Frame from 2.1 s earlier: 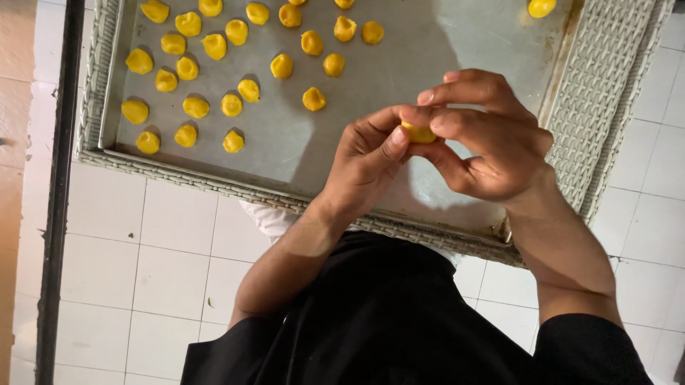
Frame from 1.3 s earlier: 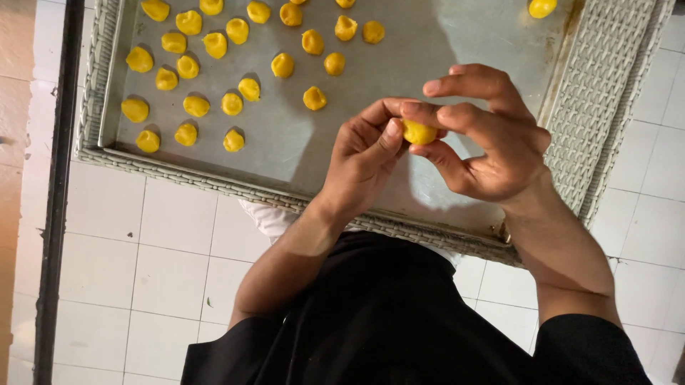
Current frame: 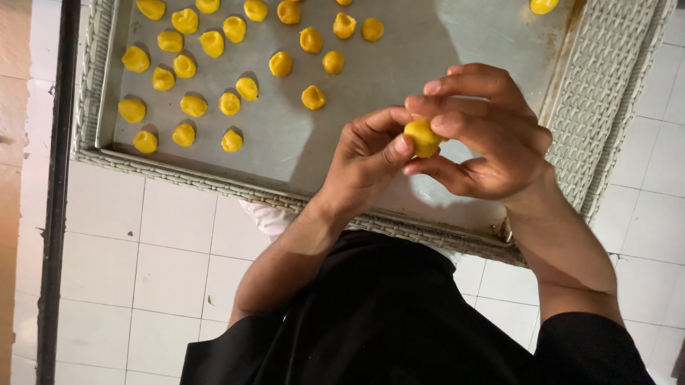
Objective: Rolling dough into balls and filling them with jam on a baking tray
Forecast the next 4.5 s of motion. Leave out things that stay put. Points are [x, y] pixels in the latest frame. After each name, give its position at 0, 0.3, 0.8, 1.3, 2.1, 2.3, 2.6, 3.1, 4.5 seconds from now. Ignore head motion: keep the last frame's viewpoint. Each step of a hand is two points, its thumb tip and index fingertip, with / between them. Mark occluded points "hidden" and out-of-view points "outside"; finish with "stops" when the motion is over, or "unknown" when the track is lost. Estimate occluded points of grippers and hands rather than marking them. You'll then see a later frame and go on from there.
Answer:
smooth yellow dough ball: [422, 138] [422, 138] [421, 136] [415, 130] [424, 138] [422, 138] [394, 137] [347, 145] hidden
left hand: [409, 147]/[424, 123] [411, 145]/[428, 121] [406, 142]/[431, 104] [399, 129]/[426, 109] [405, 134]/[430, 113] [405, 136]/[428, 117] [329, 86]/[421, 62] [259, 89]/[359, 28] [269, 103]/[366, 56]
right hand: [400, 155]/[432, 131] [406, 156]/[438, 134] [395, 154]/[423, 135] [399, 158]/[435, 137] [395, 164]/[428, 131] [396, 156]/[422, 130] [377, 163]/[385, 127] [361, 237]/[344, 147] [335, 232]/[309, 154]

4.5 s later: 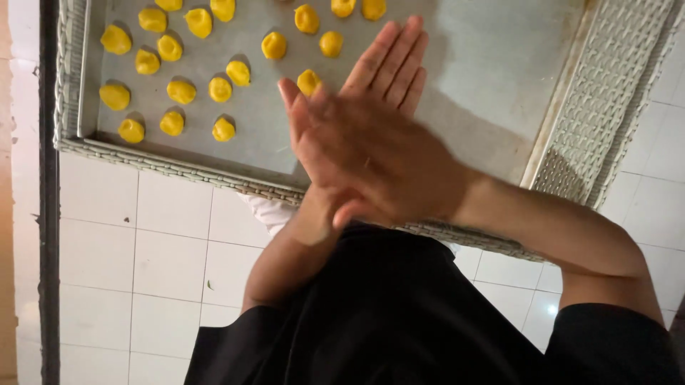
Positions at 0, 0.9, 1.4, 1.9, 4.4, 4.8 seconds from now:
smooth yellow dough ball: hidden [343, 125] [339, 104] [335, 94] [324, 97] [336, 116]
left hand: [266, 79]/[372, 27] [312, 79]/[335, 100] [313, 65]/[332, 70] [323, 48]/[342, 25] [305, 60]/[335, 37] [262, 60]/[344, 4]

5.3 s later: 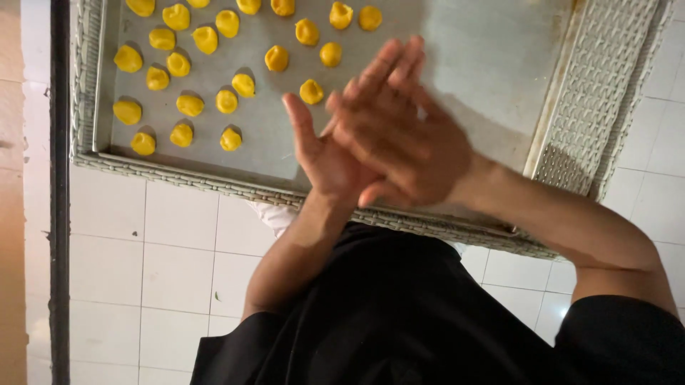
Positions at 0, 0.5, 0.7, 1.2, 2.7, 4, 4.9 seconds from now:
smooth yellow dough ball: [331, 126] [336, 131] [342, 129] [358, 125] hidden [327, 152] hidden
left hand: [269, 98]/[380, 43] [218, 108]/[325, 51] [268, 118]/[379, 50] [248, 103]/[350, 35] [232, 108]/[320, 37] [228, 105]/[327, 27] [250, 106]/[365, 42]
right hand: [359, 212]/[330, 136] [367, 217]/[345, 163] [365, 227]/[338, 173] [370, 208]/[356, 154] [309, 198]/[269, 104] [306, 214]/[259, 152] [298, 249]/[243, 188]

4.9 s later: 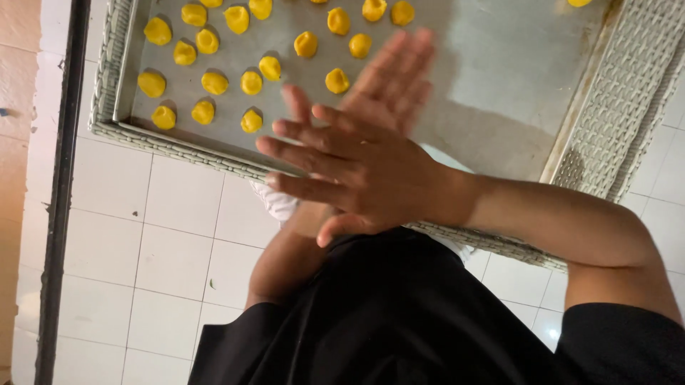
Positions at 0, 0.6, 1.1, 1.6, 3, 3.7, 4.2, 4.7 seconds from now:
left hand: [279, 94]/[399, 41] [241, 83]/[358, 15] [281, 90]/[406, 36] [283, 83]/[357, 30] [275, 87]/[349, 35] [279, 108]/[371, 34] [320, 182]/[294, 119] [248, 83]/[371, 30]
right hand: [317, 241]/[268, 174] [323, 201]/[285, 115] [321, 236]/[270, 168] [333, 196]/[296, 96] [341, 200]/[304, 97] [340, 205]/[304, 114] [328, 226]/[283, 145] [330, 226]/[288, 142]

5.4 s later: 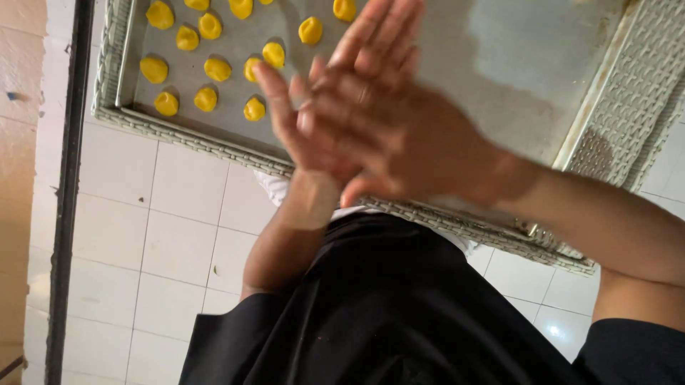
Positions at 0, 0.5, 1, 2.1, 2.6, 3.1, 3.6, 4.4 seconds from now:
smooth yellow dough ball: hidden [374, 115] [449, 111] [571, 27] outside outside stops
left hand: [261, 72]/[370, 30] [322, 53]/[403, 17] [387, 81]/[409, 10] [391, 67]/[386, 22] [395, 70]/[388, 27] [383, 76]/[372, 27] [362, 66]/[344, 17] [376, 26]/outside
right hand: [333, 202]/[298, 107] [544, 46]/outside [499, 69]/[432, 82] [551, 48]/[563, 26] unknown

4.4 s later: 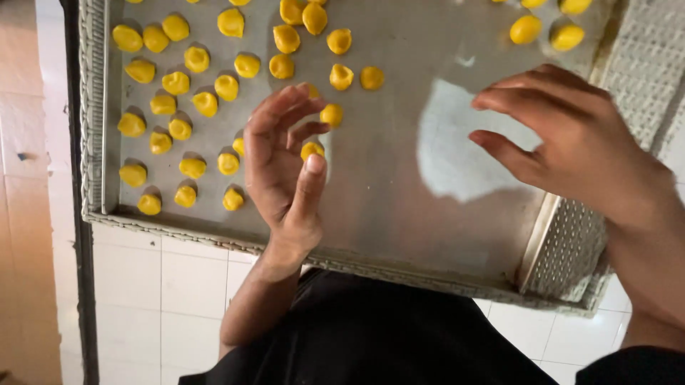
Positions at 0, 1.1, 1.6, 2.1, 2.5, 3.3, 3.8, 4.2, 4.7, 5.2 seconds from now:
yellow dough piece: [371, 78] [361, 89] hidden hidden hidden hidden hidden hidden hidden hidden
yellow dough piece: [311, 152] [298, 153] [257, 159] [182, 152] [113, 146] [85, 161] [63, 173] stops
yellow dough piece: [331, 114] [331, 114] [331, 114] [331, 114] [331, 114] [157, 140] [128, 157] stops
yellow dough piece: [233, 199] [233, 199] [233, 199] [233, 199] [233, 199] [233, 199] [219, 189] [208, 181] [182, 179] [310, 127]
yellow dough piece: [341, 76] [341, 76] [341, 76] [341, 76] [341, 76] [341, 76] [341, 76] [343, 76] [158, 119] [158, 119]
left hand: [319, 157]/[286, 96] [323, 159]/[319, 139] [292, 152]/[278, 139] [157, 115]/[133, 92] [144, 138]/[116, 105] [152, 144]/[99, 104] [263, 180]/[251, 167] [229, 174]/[220, 164] [217, 175]/[179, 161] [294, 149]/[274, 130]
right hand: [477, 135]/[479, 102] [371, 92]/[340, 66] unknown

